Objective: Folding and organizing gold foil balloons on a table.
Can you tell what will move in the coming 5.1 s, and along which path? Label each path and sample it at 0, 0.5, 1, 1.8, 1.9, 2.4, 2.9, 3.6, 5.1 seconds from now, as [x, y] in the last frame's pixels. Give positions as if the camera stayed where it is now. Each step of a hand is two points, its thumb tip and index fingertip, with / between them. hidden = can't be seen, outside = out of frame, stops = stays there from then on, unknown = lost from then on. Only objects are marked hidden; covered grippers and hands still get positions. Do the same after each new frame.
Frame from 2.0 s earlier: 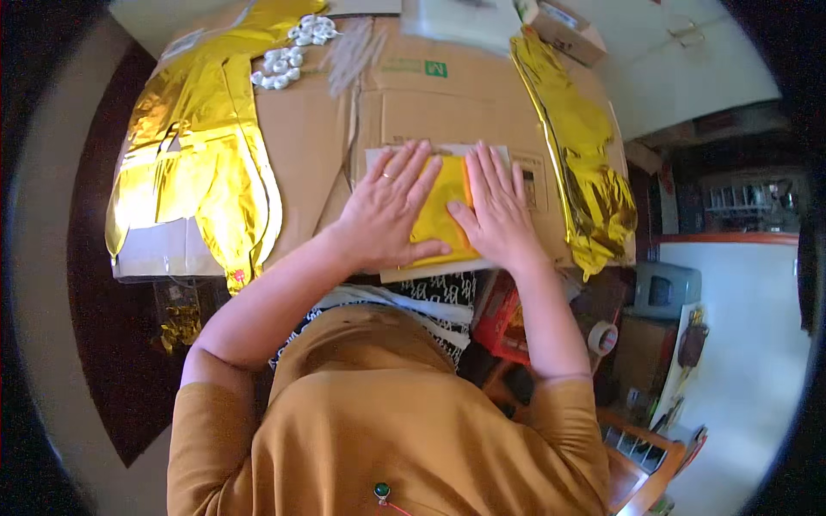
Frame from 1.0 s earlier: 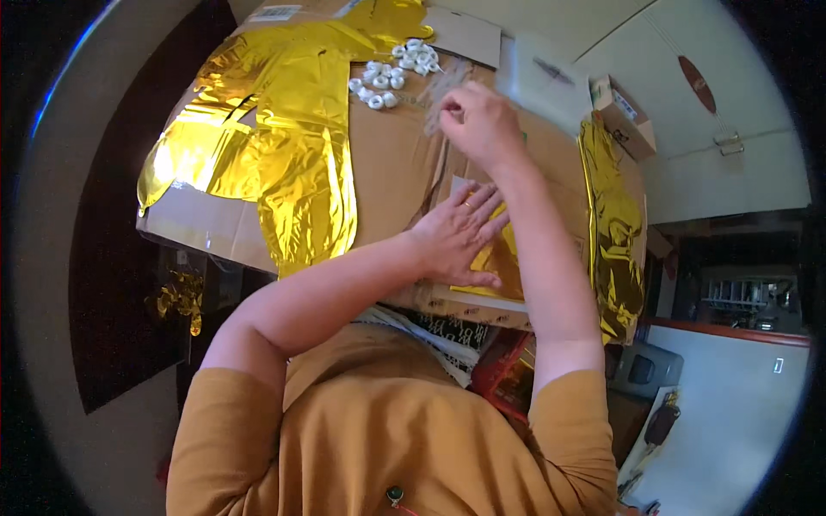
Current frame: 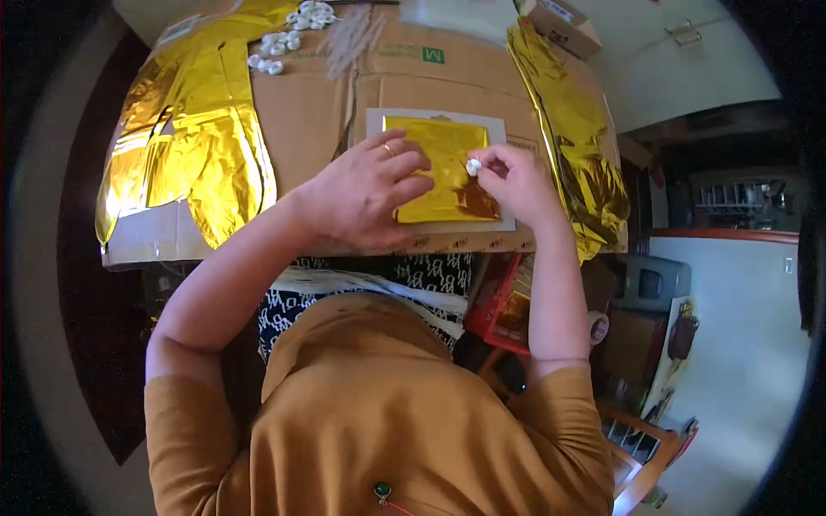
folded gold foil balloon bundle: [439, 169] [440, 166] [459, 152] [444, 175] [452, 174] [452, 174] [452, 174] [452, 174] [436, 226]
white backing card: [439, 173] [439, 173] [439, 173] [439, 173] [439, 173] [439, 173] [439, 173] [439, 173] [438, 230]
small white ribbon roll: [474, 166] [468, 167] [454, 173] hidden hidden hidden hidden hidden hidden
clear plastic bag with warning text: [458, 13] [458, 13] [458, 13] [458, 13] [458, 13] [458, 13] [465, 14] [424, 100] [361, 183]
left hand: [409, 223]/[428, 182] [401, 184]/[428, 165] [404, 152]/[419, 137] [439, 207]/[439, 127] [440, 215]/[437, 134] [440, 225]/[436, 140] [443, 205]/[445, 130] [401, 87]/[394, 82] [391, 139]/[399, 128]
right hand: [480, 171]/[485, 172] [471, 166]/[479, 168] [463, 184]/[465, 177] [450, 163]/[468, 122] [450, 173]/[473, 127] [473, 43]/[486, 34] [473, 4]/[481, 9] [456, 110]/[453, 98] [467, 267]/[455, 260]

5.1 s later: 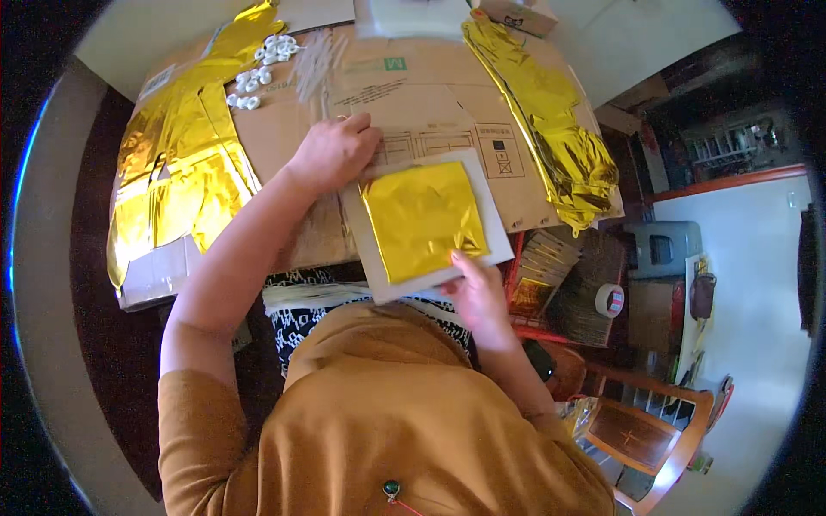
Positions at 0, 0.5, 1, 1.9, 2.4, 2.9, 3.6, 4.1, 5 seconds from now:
folded gold foil balloon bundle: [425, 221] [429, 226] [440, 211] [388, 258] [377, 319] [386, 251] [400, 249] [395, 239] [403, 208]
white backing card: [427, 224] [432, 235] [441, 217] [391, 263] [382, 309] [389, 242] [403, 239] [397, 238] [398, 210]
clear plastic bag with warning text: [348, 193] [354, 213] [362, 202] [386, 259] [382, 297] [388, 242] [403, 239] [396, 238] [398, 214]
left hand: [369, 148]/[374, 136] [379, 178]/[388, 163] [376, 181]/[393, 160] [339, 207]/[344, 187] [328, 333]/[334, 312] [348, 312]/[310, 241] [360, 308]/[327, 250] [362, 310]/[328, 249] [365, 281]/[343, 237]
right hand: [462, 255]/[450, 251] [483, 245]/[473, 228] [469, 245]/[468, 226] [457, 284]/[432, 277] [462, 286]/[444, 279] [460, 257]/[439, 245] [433, 295]/[449, 254] [441, 291]/[456, 246] [457, 268]/[453, 262]

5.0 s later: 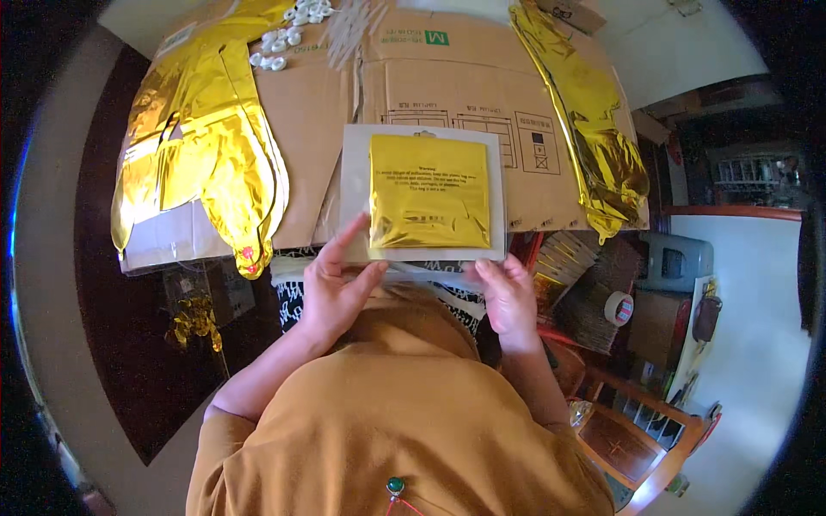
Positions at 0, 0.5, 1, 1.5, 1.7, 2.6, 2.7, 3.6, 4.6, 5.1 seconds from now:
folded gold foil balloon bundle: [430, 191] [435, 170] [425, 161] [425, 161] [425, 161] [427, 160] stops
white backing card: [425, 192] [428, 171] [416, 162] [416, 162] [416, 162] [422, 161] [424, 162] stops
clear plastic bag with warning text: [425, 196] [428, 175] [413, 161] [413, 161] [413, 161] [421, 163] [424, 164] [424, 162] [420, 161] [426, 166]
translucent plastic straw: hidden hidden hidden [384, 31] [426, 21] [493, 202] hidden hidden hidden hidden
left hand: [383, 264]/[364, 215] [421, 253]/[436, 182] [434, 238]/[457, 185] [433, 237]/[449, 190] [419, 237]/[434, 206] [414, 236]/[426, 218] [411, 236]/[425, 219] [447, 238]/[483, 225] [454, 236]/[480, 224] [455, 254]/[463, 233]
right hand: [479, 260]/[476, 253] [478, 235]/[478, 232] [473, 124]/[484, 126] [384, 24]/[399, 31] [429, 39]/[436, 46] [495, 218]/[509, 188] [500, 217]/[507, 180] [505, 233]/[511, 223] [492, 255]/[497, 248] [483, 236]/[496, 229]

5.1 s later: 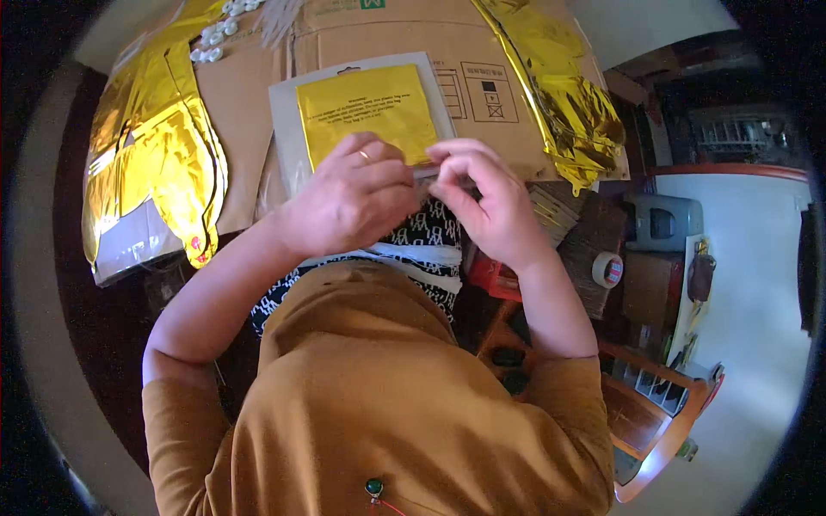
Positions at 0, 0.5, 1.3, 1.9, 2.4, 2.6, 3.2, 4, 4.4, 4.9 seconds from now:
folded gold foil balloon bundle: [366, 123] [366, 123] [366, 123] [360, 129] [365, 146] [363, 145] [346, 129] [398, 226] [488, 303] hidden
white backing card: [363, 125] [363, 125] [363, 125] [355, 132] [360, 148] [358, 146] [343, 132] [391, 225] [485, 297] hidden
clear plastic bag with warning text: [363, 128] [363, 135] [365, 135] [359, 136] [364, 150] [362, 148] [345, 133] [398, 228] [480, 299] hidden
left hand: [402, 217]/[410, 194] [226, 319]/[210, 320] [316, 253]/[299, 218] [320, 226]/[309, 207] [312, 234]/[296, 235] [307, 227]/[292, 232] [277, 210]/[276, 175] [326, 281]/[348, 255] [402, 315]/[437, 309] [273, 235]/[270, 220]
right hand: [432, 195]/[446, 186] [442, 204]/[439, 175] [460, 199]/[461, 185] [463, 199]/[462, 185] [457, 199]/[463, 190] [453, 185]/[467, 178] [453, 162]/[477, 152] [444, 233]/[472, 146] [527, 294]/[502, 273] [559, 245]/[561, 248]

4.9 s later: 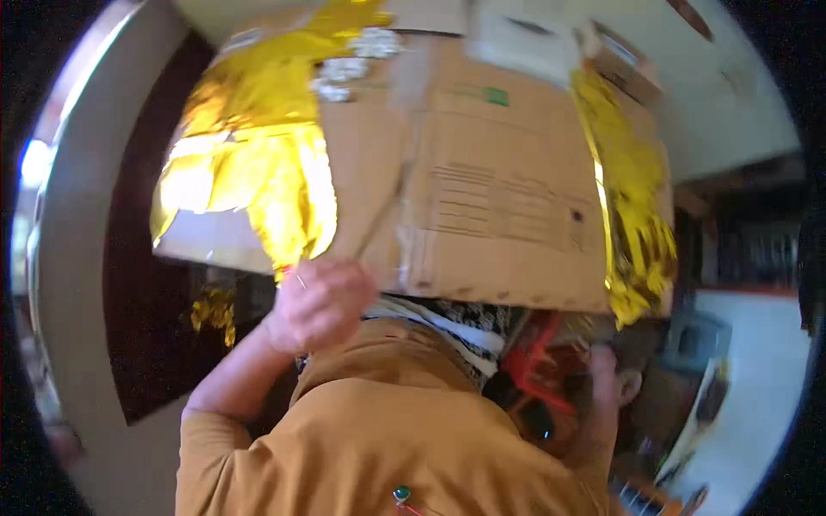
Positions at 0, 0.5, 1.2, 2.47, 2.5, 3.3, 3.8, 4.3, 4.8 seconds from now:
gold foil letter A balloon: [248, 155] [241, 157] [236, 145] [197, 122] [196, 118] [301, 156] [477, 192] [482, 198] [482, 198]
long gold foil balloon: [626, 200] [626, 200] [626, 200] [626, 200] [626, 200] [626, 200] [626, 200] [626, 200] [596, 172]
left hand: [359, 301]/[363, 292] [286, 233]/[276, 224] [261, 190]/[266, 203] [87, 147]/[101, 135] [76, 158]/[90, 144] [441, 246]/[427, 245] [425, 214]/[441, 174] [421, 199]/[438, 157] [460, 163]/[470, 133]
right hand: [589, 346]/[591, 349] [527, 339]/[531, 335] [287, 208]/[292, 195] [279, 148]/[287, 98] [278, 148]/[287, 98] [388, 150]/[382, 149] [552, 179]/[567, 179] [573, 139]/[585, 134] [585, 107]/[596, 114]

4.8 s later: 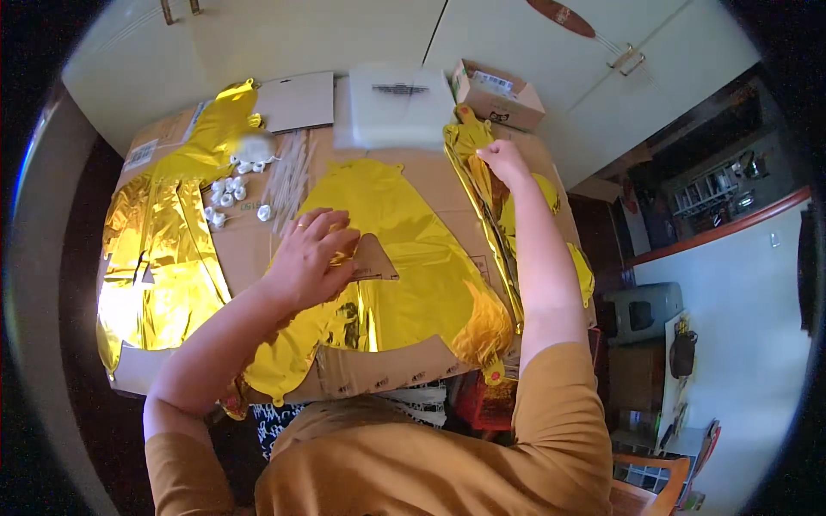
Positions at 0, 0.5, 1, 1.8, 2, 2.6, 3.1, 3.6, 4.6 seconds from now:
long gold foil balloon: [497, 213] [503, 214] [592, 241] [747, 319] [550, 328] [395, 229] [392, 241] [371, 249] [368, 252]
left hand: [351, 264]/[355, 232] [473, 185]/[474, 167] [497, 208]/[492, 176] [573, 275]/[567, 221] [599, 265]/[589, 181] [381, 261]/[382, 258] [326, 361]/[325, 352] [248, 127]/[237, 128] [255, 127]/[248, 126]
right hand: [473, 154]/[486, 157] [480, 148]/[484, 151] [640, 209]/[632, 193] [749, 294]/[749, 286] [571, 174]/[583, 157] [397, 103]/[401, 104] [374, 129]/[391, 127] [348, 122]/[354, 110] [256, 158]/[251, 147]

